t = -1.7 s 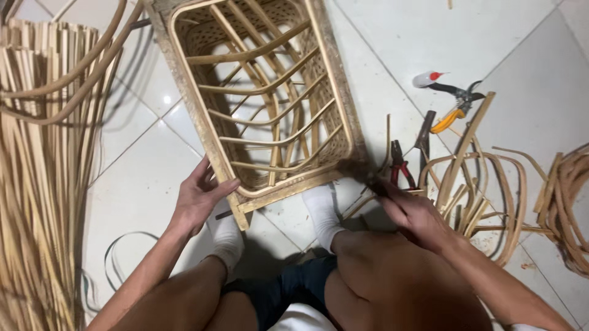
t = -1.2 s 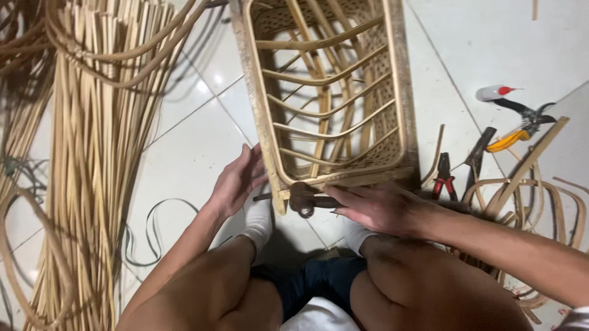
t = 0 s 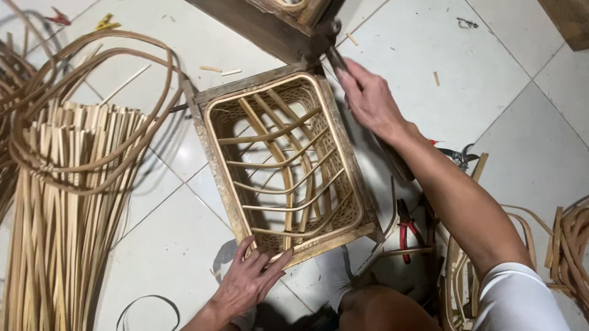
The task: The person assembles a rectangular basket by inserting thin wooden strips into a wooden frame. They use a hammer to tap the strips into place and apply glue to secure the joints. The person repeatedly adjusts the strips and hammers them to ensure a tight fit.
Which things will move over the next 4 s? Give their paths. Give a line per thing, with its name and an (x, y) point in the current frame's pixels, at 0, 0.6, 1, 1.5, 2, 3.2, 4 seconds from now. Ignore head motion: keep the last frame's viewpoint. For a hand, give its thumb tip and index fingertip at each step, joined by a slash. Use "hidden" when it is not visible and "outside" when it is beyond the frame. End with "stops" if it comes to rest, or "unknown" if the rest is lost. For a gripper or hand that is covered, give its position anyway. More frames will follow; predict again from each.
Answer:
woven basket in wooden frame: (281, 165) (276, 162) (282, 158) (285, 143) (290, 157) (293, 176) (291, 173)
hammer: (354, 92) (385, 163) (405, 221) (402, 190) (384, 199) stops
small glue bottle with red tip: (431, 143) (431, 143) (431, 143) (431, 143) (433, 146) (236, 102) (256, 93)
left hand: (279, 272)/(288, 248) (276, 268)/(286, 243) (279, 266)/(277, 241) (278, 256)/(278, 225) (241, 200)/(232, 179) (213, 130)/(187, 115) (214, 129)/(184, 113)
right hand: (341, 76)/(332, 63) (368, 161)/(364, 140) (387, 224)/(384, 199) (378, 177)/(387, 167) (419, 146)/(440, 145) (253, 112)/(245, 94) (270, 99)/(264, 81)

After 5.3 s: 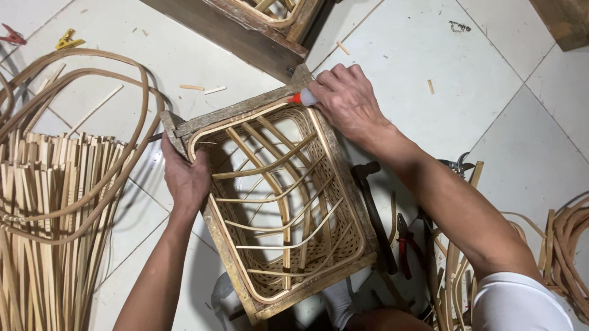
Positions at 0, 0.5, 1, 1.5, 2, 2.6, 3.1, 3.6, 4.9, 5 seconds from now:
woven basket in wooden frame: (274, 199) (270, 202) (266, 201) (263, 199) (262, 196) (257, 193) (269, 195) (260, 187) stops
small glue bottle with red tip: (306, 97) (350, 143) (346, 151) (354, 178) (363, 204) (368, 238) (372, 243) (374, 258) (377, 271) (378, 271)
left hand: (200, 152)/(165, 126) (201, 154)/(169, 126) (198, 155)/(172, 128) (195, 154)/(168, 127) (193, 154)/(167, 124) (195, 150)/(160, 131) (245, 260)/(220, 237) (226, 231)/(199, 210) (270, 309)/(279, 286) (269, 310)/(278, 287)
right hand: (315, 99)/(311, 82) (342, 149)/(341, 151) (339, 148)/(336, 162) (348, 174)/(342, 184) (354, 200)/(352, 210) (361, 234)/(359, 242) (364, 237)/(365, 248) (365, 250)/(365, 258) (379, 267)/(370, 249) (382, 268)/(372, 250)

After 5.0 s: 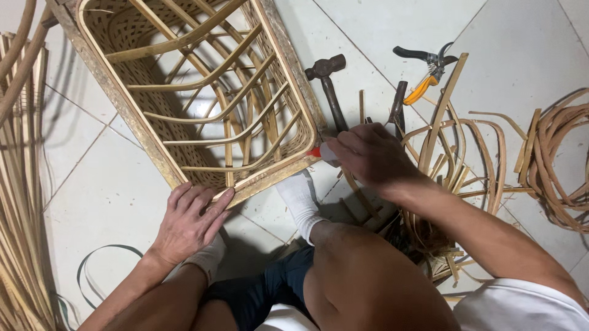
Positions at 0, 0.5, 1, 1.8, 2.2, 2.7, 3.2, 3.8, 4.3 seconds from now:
woven basket in wooden frame: (195, 78) (207, 82) (211, 80) (220, 74) (218, 74) (219, 70) (217, 63) (206, 67) (210, 64)
small glue bottle with red tip: (328, 153) (319, 159) (308, 163) (269, 182) (251, 189) (217, 168) (161, 165) (98, 87) (108, 83)
left hand: (225, 214)/(230, 189) (207, 193)/(163, 157) (204, 193)/(176, 156) (202, 199)/(176, 159) (199, 201)/(173, 162) (195, 205)/(174, 163) (191, 205)/(171, 162) (190, 200)/(168, 160) (191, 199)/(170, 160)
right hand: (342, 161)/(329, 140) (336, 167)/(323, 150) (325, 174)/(310, 154) (291, 188)/(271, 172) (272, 194)/(253, 181) (232, 155)/(207, 153) (175, 158)/(138, 158) (99, 62)/(67, 75) (114, 61)/(77, 73)

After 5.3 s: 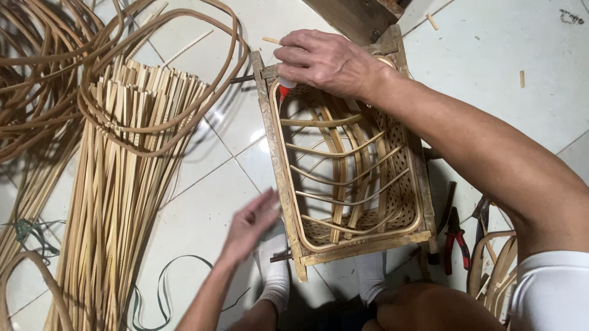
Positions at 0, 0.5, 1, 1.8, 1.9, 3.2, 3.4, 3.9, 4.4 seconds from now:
woven basket in wooden frame: (346, 156) (345, 156) (345, 159) (347, 158) (346, 158) (341, 158) (339, 157) (335, 154) (330, 156)
small glue bottle with red tip: (287, 83) (283, 85) (297, 53) (327, 72) (327, 71) (392, 61) (410, 60) (418, 69) (418, 120)
left hand: (279, 215)/(272, 190) (282, 178)/(276, 159) (281, 179)/(274, 160) (283, 178)/(278, 158) (282, 177)/(277, 157) (279, 171)/(276, 155) (277, 170)/(273, 154) (273, 171)/(269, 155) (266, 170)/(264, 157)
right hand: (297, 67)/(283, 65) (289, 71)/(277, 67) (305, 41)/(300, 37) (339, 82)/(335, 59) (339, 80)/(335, 61) (402, 67)/(404, 52) (418, 68)/(418, 50) (425, 78)/(430, 63) (425, 116)/(412, 125)

